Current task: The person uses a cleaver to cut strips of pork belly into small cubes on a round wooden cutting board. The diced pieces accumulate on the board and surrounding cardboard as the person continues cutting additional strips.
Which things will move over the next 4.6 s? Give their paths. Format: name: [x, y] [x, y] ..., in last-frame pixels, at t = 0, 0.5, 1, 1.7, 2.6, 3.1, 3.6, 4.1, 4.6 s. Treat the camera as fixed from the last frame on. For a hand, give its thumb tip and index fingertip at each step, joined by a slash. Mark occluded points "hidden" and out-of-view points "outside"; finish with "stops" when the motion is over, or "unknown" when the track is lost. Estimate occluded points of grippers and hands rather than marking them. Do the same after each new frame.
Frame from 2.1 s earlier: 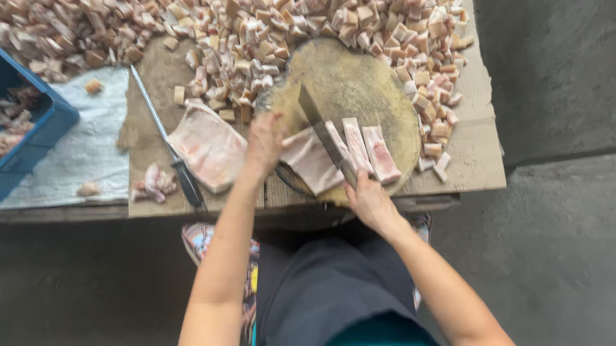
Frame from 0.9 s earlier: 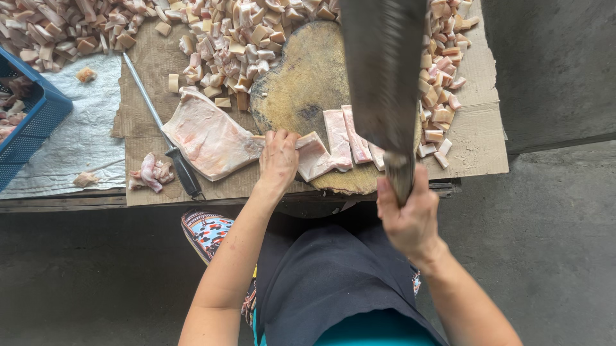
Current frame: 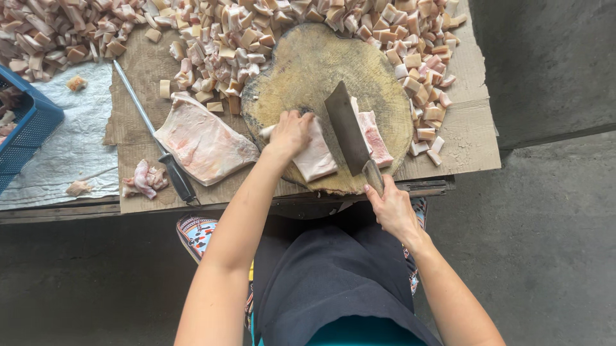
cleaver with wooden handle: [350, 135] [424, 58] [304, 105] [359, 75] [336, 136] [301, 89] [282, 107] [396, 119] [314, 136]
tapered piece of pork belly: [310, 152] [296, 148] [303, 153] [296, 153] [306, 151] [296, 150] [293, 149] [298, 148] [298, 139]
left hand: [313, 137]/[310, 117] [258, 122]/[248, 99] [307, 143]/[290, 124] [286, 145]/[289, 129] [299, 139]/[297, 127] [233, 133]/[224, 116] [289, 152]/[283, 139] [262, 136]/[264, 130] [271, 154]/[262, 148]
right hand: [368, 188]/[378, 187] [365, 164]/[375, 155] [321, 160]/[337, 152] [367, 161]/[375, 155] [357, 190]/[367, 190] [325, 172]/[331, 157] [306, 156]/[322, 147] [403, 178]/[412, 175] [341, 194]/[350, 189]

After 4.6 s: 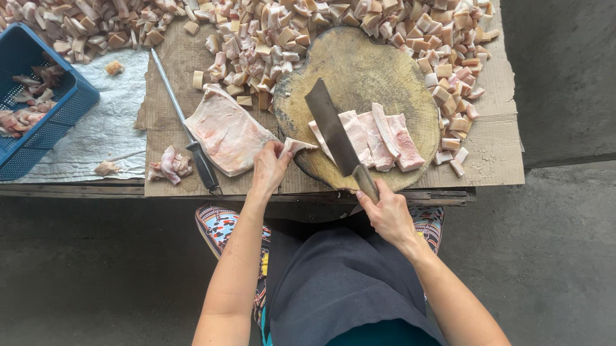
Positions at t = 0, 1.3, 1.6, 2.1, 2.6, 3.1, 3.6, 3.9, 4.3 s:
cleaver with wooden handle: [336, 135] [297, 124] [359, 114] [435, 128] [403, 129] [345, 107] [428, 131] [424, 128] [424, 123]
tapered piece of pork belly: [319, 137] [324, 141] [331, 146] [331, 146] [331, 143] [309, 120] [304, 110] [325, 102] [385, 135]
wide pork belly strip with pink streak: [405, 143] [405, 143] [405, 143] [405, 143] [395, 140] [332, 137] [347, 129] [347, 129] [333, 112]
narrow pork belly strip with tan rind: [385, 131] [385, 131] [385, 131] [385, 131] [384, 121] [336, 119] [388, 119] stops
flat pale pork belly strip: [376, 142] [376, 142] [376, 142] [376, 142] [372, 138] [326, 146] [334, 155] [334, 155] hidden
flat pale pork belly strip: [356, 137] [356, 137] [356, 137] [356, 137] [356, 132] hidden hidden hidden [317, 124]
left hand: [290, 151]/[282, 145] [281, 143]/[281, 140] [284, 136]/[284, 134] [297, 132]/[292, 122] [319, 124]/[307, 101] [295, 122]/[287, 97] [313, 130]/[308, 123] [323, 122]/[320, 109] [366, 149]/[355, 132]
right hand: [359, 193]/[367, 190] [324, 176]/[336, 167] [377, 179]/[378, 179] [433, 182]/[446, 184] [406, 181]/[418, 179] [361, 165]/[369, 160] [428, 179]/[438, 179] [421, 177]/[436, 178] [421, 173]/[433, 175]

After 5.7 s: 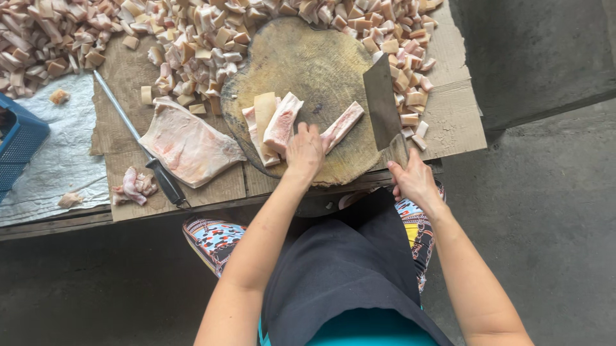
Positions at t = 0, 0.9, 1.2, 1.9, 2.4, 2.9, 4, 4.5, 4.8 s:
cleaver with wooden handle: [383, 109] [351, 118] [369, 75] [391, 66] [360, 96] [341, 117] [348, 115] [349, 156] [376, 139]
tapered piece of pork belly: [340, 128] [331, 147] [332, 142] [334, 140] [332, 141] [330, 143] [317, 133] stops
left hand: [329, 139]/[314, 134] [314, 148]/[312, 143] [316, 145]/[314, 139] [322, 141]/[320, 135] [322, 142]/[322, 134] [322, 144]/[320, 139] [279, 141]/[262, 129] [272, 134]/[263, 122] [318, 126]/[320, 119]
right hand: [390, 163]/[401, 160] [367, 163]/[380, 153] [389, 150]/[398, 148] [390, 148]/[398, 146] [378, 158]/[385, 160] [364, 173]/[373, 172] [370, 182]/[377, 181] [379, 211]/[384, 205] [393, 198]/[394, 204]

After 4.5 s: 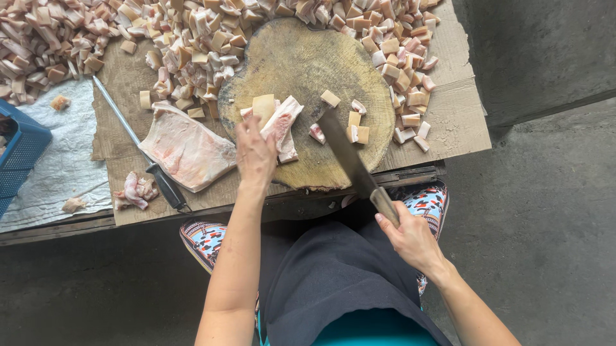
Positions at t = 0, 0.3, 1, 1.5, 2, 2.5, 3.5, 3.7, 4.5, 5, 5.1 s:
cleaver with wooden handle: [348, 159] [376, 141] [350, 155] [361, 140] [341, 145] [322, 94] [321, 115] [319, 122] [371, 129] [357, 88] [382, 80]
tapered piece of pork belly: [318, 134] [321, 132] [330, 148] [335, 147] [330, 150] [331, 149] hidden hidden hidden hidden hidden
wide pork belly strip with pink streak: [281, 121] [281, 121] [281, 121] [281, 121] [281, 121] [281, 121] [281, 121] [281, 121] [341, 133] [324, 150] [325, 151]
left hand: [271, 136]/[262, 124] [319, 128]/[320, 121] [330, 153]/[327, 136] [333, 149]/[329, 150] [331, 149]/[328, 151] [333, 152]/[330, 155] [124, 185]/[121, 178] [194, 150]/[195, 143] [322, 142]/[321, 138] [304, 154]/[300, 151] [305, 155]/[300, 150]
right hand: [379, 215]/[384, 208] [393, 203]/[395, 207] [366, 213]/[371, 212] [375, 205]/[379, 203] [358, 201]/[370, 198] [337, 144]/[353, 136] [334, 172]/[348, 166] [339, 178]/[352, 174] [384, 183]/[397, 178] [385, 175]/[394, 163] [390, 174]/[403, 163]

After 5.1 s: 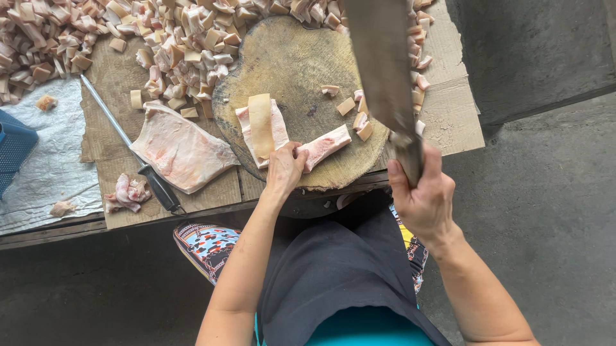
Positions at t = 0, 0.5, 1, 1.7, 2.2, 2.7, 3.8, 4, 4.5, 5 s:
cleaver with wooden handle: [385, 72] [355, 93] [341, 123] [345, 129] [333, 129] [399, 68] [334, 104] [338, 129] [329, 131] [319, 88]
left hand: [305, 150]/[299, 145] [306, 148]/[301, 144] [303, 154]/[300, 150] [308, 150]/[303, 144] [314, 147]/[308, 142] [321, 143]/[314, 136] [315, 147]/[303, 133] [312, 146]/[304, 136] [317, 139]/[310, 134] [321, 146]/[316, 140]
right hand: [393, 166]/[405, 156] [383, 160]/[391, 154] [363, 176]/[375, 167] [368, 182]/[378, 180] [353, 179]/[366, 169] [389, 158]/[398, 154] [353, 173]/[365, 165] [364, 180]/[373, 180] [348, 185]/[363, 176] [337, 135]/[341, 132]

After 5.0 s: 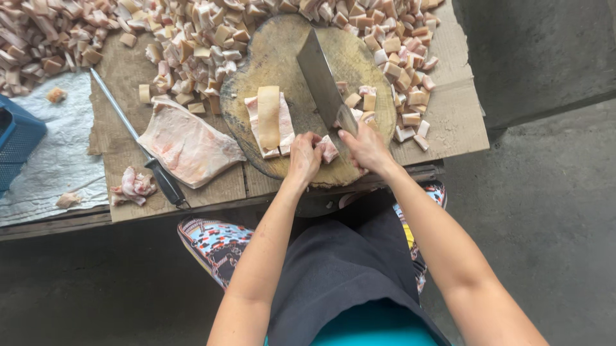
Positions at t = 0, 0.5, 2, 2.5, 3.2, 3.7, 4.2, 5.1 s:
cleaver with wooden handle: [322, 86] [353, 75] [393, 103] [373, 110] [357, 28] [375, 105] [368, 103] [392, 116]
narrow pork belly strip with tan rind: [269, 117] [269, 117] [269, 117] [269, 117] [269, 117] [269, 117] [269, 117] [340, 114]
left hand: [322, 145]/[318, 138] [303, 139]/[296, 126] [366, 136]/[357, 79] [362, 126]/[348, 87] outside [310, 89]/[312, 87] [257, 104]/[241, 100] [337, 122]/[338, 125]
right hand: [339, 134]/[344, 131] [373, 163]/[382, 157] [395, 160]/[399, 162] [374, 167]/[378, 168] [369, 116]/[376, 116] [385, 162]/[399, 161] [379, 156]/[391, 149] [398, 171]/[411, 169]

